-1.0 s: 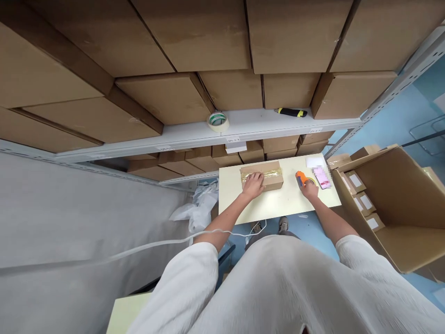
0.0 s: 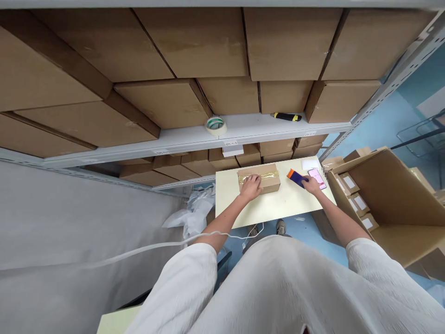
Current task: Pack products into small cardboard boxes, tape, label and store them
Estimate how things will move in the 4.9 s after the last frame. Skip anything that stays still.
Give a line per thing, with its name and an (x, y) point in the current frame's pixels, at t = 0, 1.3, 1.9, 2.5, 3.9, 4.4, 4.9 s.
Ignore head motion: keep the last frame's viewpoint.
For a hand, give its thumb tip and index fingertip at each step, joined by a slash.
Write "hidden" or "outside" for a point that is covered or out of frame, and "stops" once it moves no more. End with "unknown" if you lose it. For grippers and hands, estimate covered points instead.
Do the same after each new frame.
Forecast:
orange and blue tape dispenser: (298, 178) (260, 172) (264, 170) (265, 170) (255, 171) (247, 173) (247, 174)
left hand: (261, 188)/(263, 178) (247, 188)/(253, 179) (248, 182)/(252, 176) (256, 174)/(250, 168) unknown
right hand: (303, 181)/(301, 179) (270, 177)/(271, 168) (275, 175)/(276, 167) (275, 176)/(277, 167) (271, 174)/(268, 168) (261, 176)/(260, 169) (262, 175)/(260, 169)

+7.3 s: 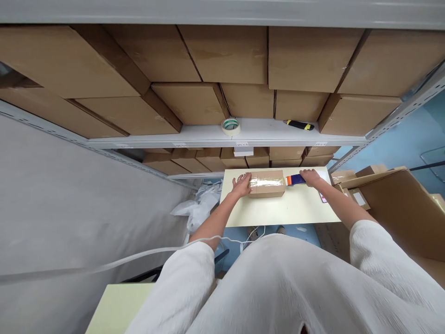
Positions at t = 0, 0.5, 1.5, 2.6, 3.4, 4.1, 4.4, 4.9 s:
orange and blue tape dispenser: (296, 180) (292, 179) (297, 171) (265, 127) stops
left hand: (250, 189)/(252, 173) (251, 189)/(253, 172) (251, 189)/(253, 172) (250, 191)/(253, 173) (250, 192)/(258, 184) (268, 189)/(273, 182) (296, 187)/(301, 180) (306, 186)/(308, 179)
right hand: (308, 182)/(301, 176) (301, 183)/(297, 175) (298, 181)/(301, 175) (271, 134)/(271, 127) (262, 194)/(265, 181) (285, 188)/(290, 178) (312, 186)/(313, 179) (315, 176)/(315, 175)

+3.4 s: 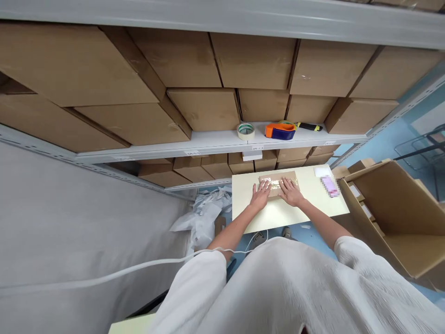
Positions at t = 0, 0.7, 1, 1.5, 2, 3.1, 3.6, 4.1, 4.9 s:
white adhesive label: (322, 171) (322, 171) (322, 171) (322, 171) (315, 170) (316, 168) (313, 168) (313, 168) (319, 167)
left hand: (266, 193)/(272, 184) (284, 189)/(286, 181) (309, 184)/(312, 177) (315, 182)/(315, 176) (312, 183)/(311, 178) (313, 171)/(315, 173) (306, 170)/(308, 171) (306, 166)/(307, 167) (310, 169)/(310, 170)
right hand: (278, 194)/(279, 181) (299, 186)/(301, 176) (321, 181)/(320, 175) (320, 173)/(319, 172) (313, 173)/(315, 172) (319, 168)/(317, 169) (330, 168)/(328, 167) (333, 169)/(331, 169) (328, 172)/(325, 172)

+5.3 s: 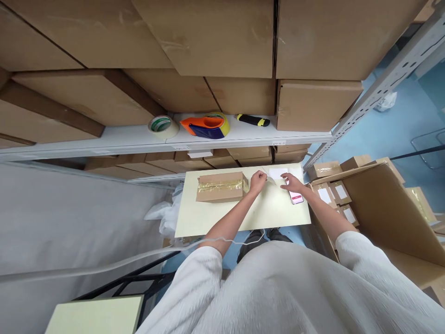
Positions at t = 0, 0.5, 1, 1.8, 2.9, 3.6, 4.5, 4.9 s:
small brown cardboard box: (222, 186) (222, 186) (222, 186) (222, 186) (222, 186) (226, 192) (294, 208) (362, 232)
white adhesive label: (277, 173) (248, 179) (221, 188) (217, 189) (218, 190) (224, 191) (296, 211) (366, 235)
left hand: (265, 176)/(264, 178) (237, 180)/(232, 173) (206, 186)/(204, 183) (202, 191)/(198, 185) (208, 198)/(217, 187) (216, 209)/(222, 180) (280, 221)/(296, 200) (336, 235)/(358, 227)
right hand: (282, 186)/(281, 177) (259, 181)/(260, 180) (233, 186)/(233, 183) (230, 186)/(232, 180) (218, 203)/(222, 185) (225, 209)/(227, 179) (295, 233)/(306, 202) (355, 253)/(381, 231)

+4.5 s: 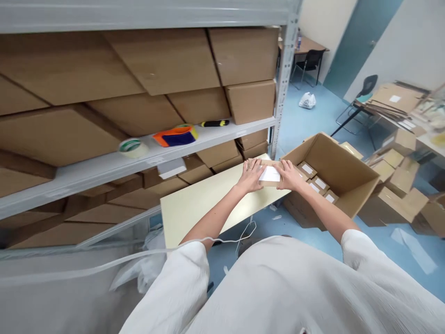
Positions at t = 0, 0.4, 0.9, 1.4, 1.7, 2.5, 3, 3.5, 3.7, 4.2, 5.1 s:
small brown cardboard box: (268, 173) (317, 169) (323, 178) (318, 186) (311, 190) (311, 190) (311, 190) (311, 190) hidden hidden hidden
white adhesive label: (270, 173) (319, 169) (324, 177) (319, 184) (312, 189) (312, 188) (312, 188) (312, 188) hidden hidden hidden
left hand: (262, 187)/(266, 165) (302, 178)/(312, 166) (308, 180)/(318, 176) (307, 188)/(312, 186) (301, 192)/(306, 191) (308, 189)/(311, 188) (312, 185)/(316, 182) (307, 191)/(309, 183) (298, 195)/(297, 186) (255, 227)/(253, 214) outside
right hand: (276, 190)/(274, 164) (320, 185)/(326, 163) (323, 191)/(331, 176) (317, 195)/(324, 185) (312, 200)/(317, 190) (320, 196)/(322, 194) (328, 193)/(329, 190) (320, 188)/(318, 182) (310, 188)/(307, 182) (267, 209)/(264, 202) (147, 325)/(136, 327)

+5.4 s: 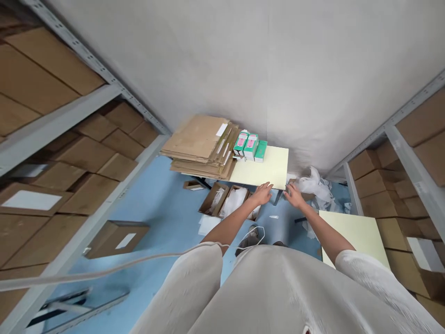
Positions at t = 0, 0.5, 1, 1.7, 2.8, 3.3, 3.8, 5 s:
green and pink product box: (261, 150) (261, 150) (261, 150) (261, 150) (268, 159) (283, 172) (327, 208) (360, 244)
left hand: (270, 194)/(273, 185) (253, 182)/(257, 173) (252, 176)/(255, 169) (260, 166)/(259, 160) (268, 167)/(269, 163) (278, 181)/(285, 175) (316, 215)/(326, 214) (348, 243)/(359, 238)
right hand: (285, 192)/(285, 186) (268, 181)/(268, 176) (263, 175)/(263, 170) (266, 167)/(260, 160) (268, 165)/(267, 163) (279, 181)/(280, 176) (318, 216)/(321, 212) (357, 257)/(357, 254)

